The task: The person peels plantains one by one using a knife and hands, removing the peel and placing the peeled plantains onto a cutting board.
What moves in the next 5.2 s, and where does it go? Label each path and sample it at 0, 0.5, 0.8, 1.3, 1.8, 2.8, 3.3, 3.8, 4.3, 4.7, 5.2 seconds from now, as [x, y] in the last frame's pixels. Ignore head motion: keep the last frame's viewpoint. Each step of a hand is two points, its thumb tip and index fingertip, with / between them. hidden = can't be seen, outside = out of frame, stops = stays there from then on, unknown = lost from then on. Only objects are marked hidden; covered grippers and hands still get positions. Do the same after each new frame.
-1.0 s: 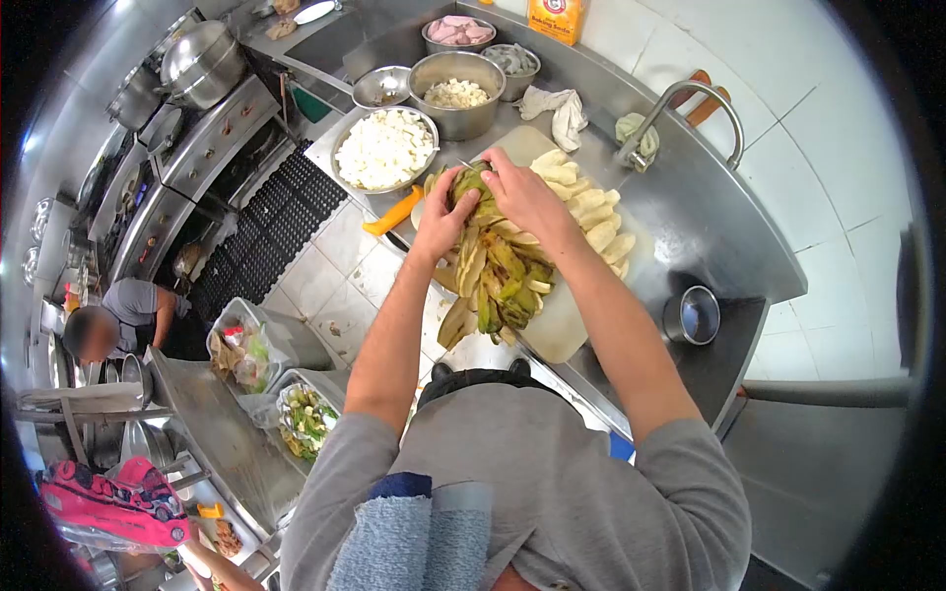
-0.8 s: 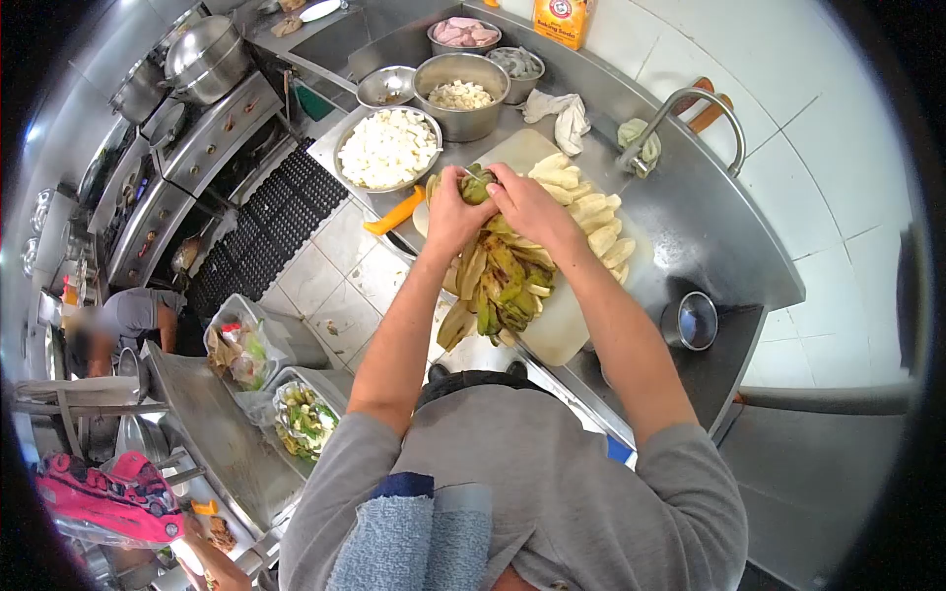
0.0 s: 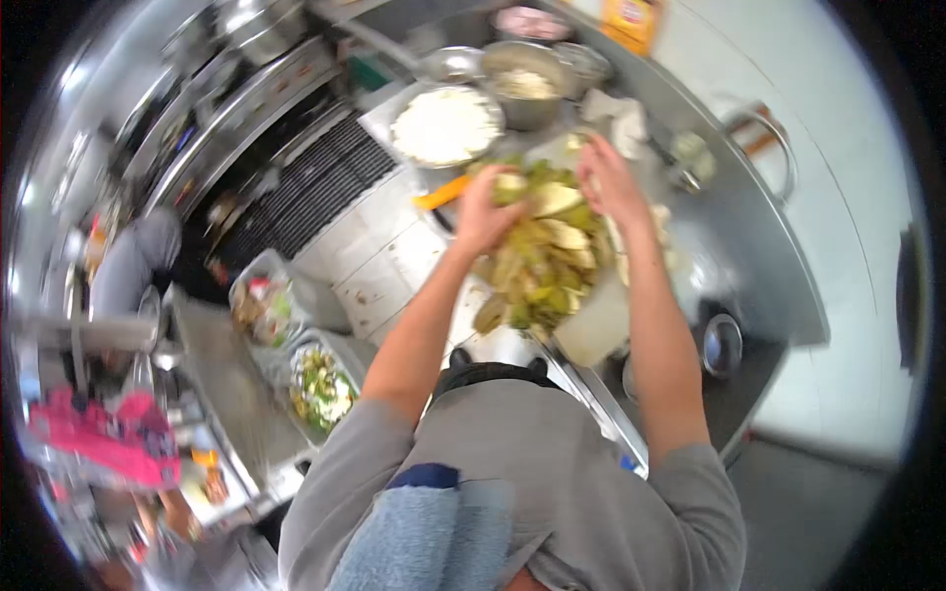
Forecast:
green plantain: [508, 186] [529, 184] [514, 173] [520, 184] [514, 185] [521, 181] [524, 183] [518, 189] [509, 190] [517, 178] [515, 183]
white-handled knife: hidden [267, 349] [264, 266] [532, 237] [510, 227] [508, 224] [515, 242] [522, 263] [540, 175] stops
small plantain scrap: [576, 145] [278, 358] hidden hidden hidden hidden hidden hidden hidden hidden hidden
left hand: [528, 203]/[515, 172] [551, 200]/[525, 169] [531, 190]/[510, 161] [514, 149]/[523, 177] [512, 149]/[525, 179] [520, 148]/[530, 174] [524, 150]/[533, 173] [524, 155]/[533, 171] [509, 156]/[525, 166] [509, 148]/[517, 173] [510, 147]/[521, 175]
right hand: [586, 146]/[576, 147] [256, 352]/[280, 339] [267, 286]/[272, 268] [526, 232]/[538, 207] [515, 215]/[534, 190] [500, 234]/[521, 205] [496, 249]/[514, 221] [505, 260]/[518, 242] [522, 189]/[530, 172] [516, 186]/[530, 170] [525, 181]/[534, 174]

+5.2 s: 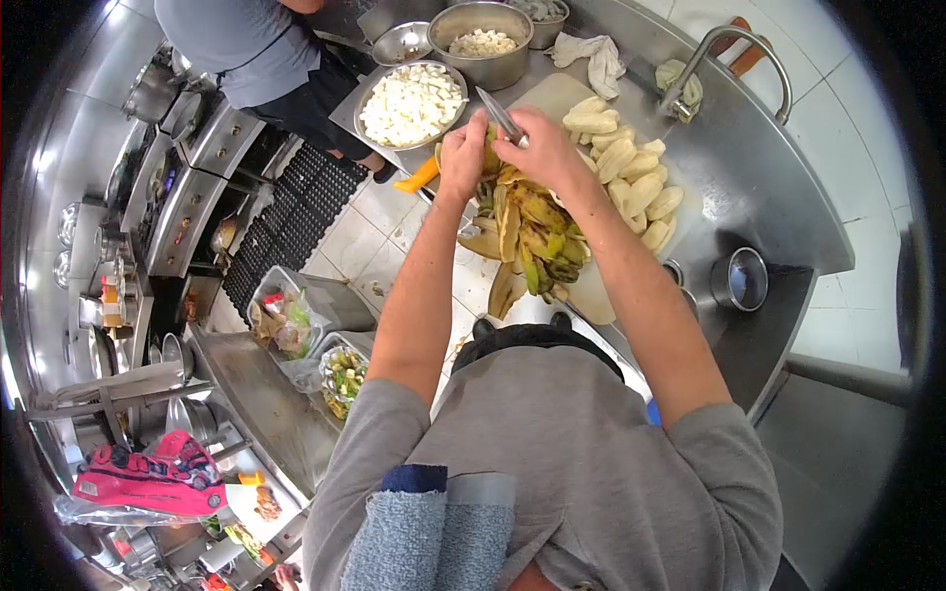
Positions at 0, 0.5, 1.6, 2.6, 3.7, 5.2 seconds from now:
green plantain: [489, 146] [491, 142] [474, 146] [487, 141] [451, 175] [457, 165]
white-handled knife: [513, 130] [532, 133] [496, 130] [512, 120] [519, 126] hidden
left hand: [477, 111]/[496, 137] [503, 143]/[491, 129] [465, 133]/[475, 125] [495, 137]/[476, 128] [445, 168]/[428, 158] [488, 167]/[461, 146]
right hand: [498, 142]/[507, 132] [509, 143]/[512, 134] [489, 152]/[500, 133] [496, 142]/[505, 128] [495, 153]/[507, 115] [466, 163]/[427, 135]

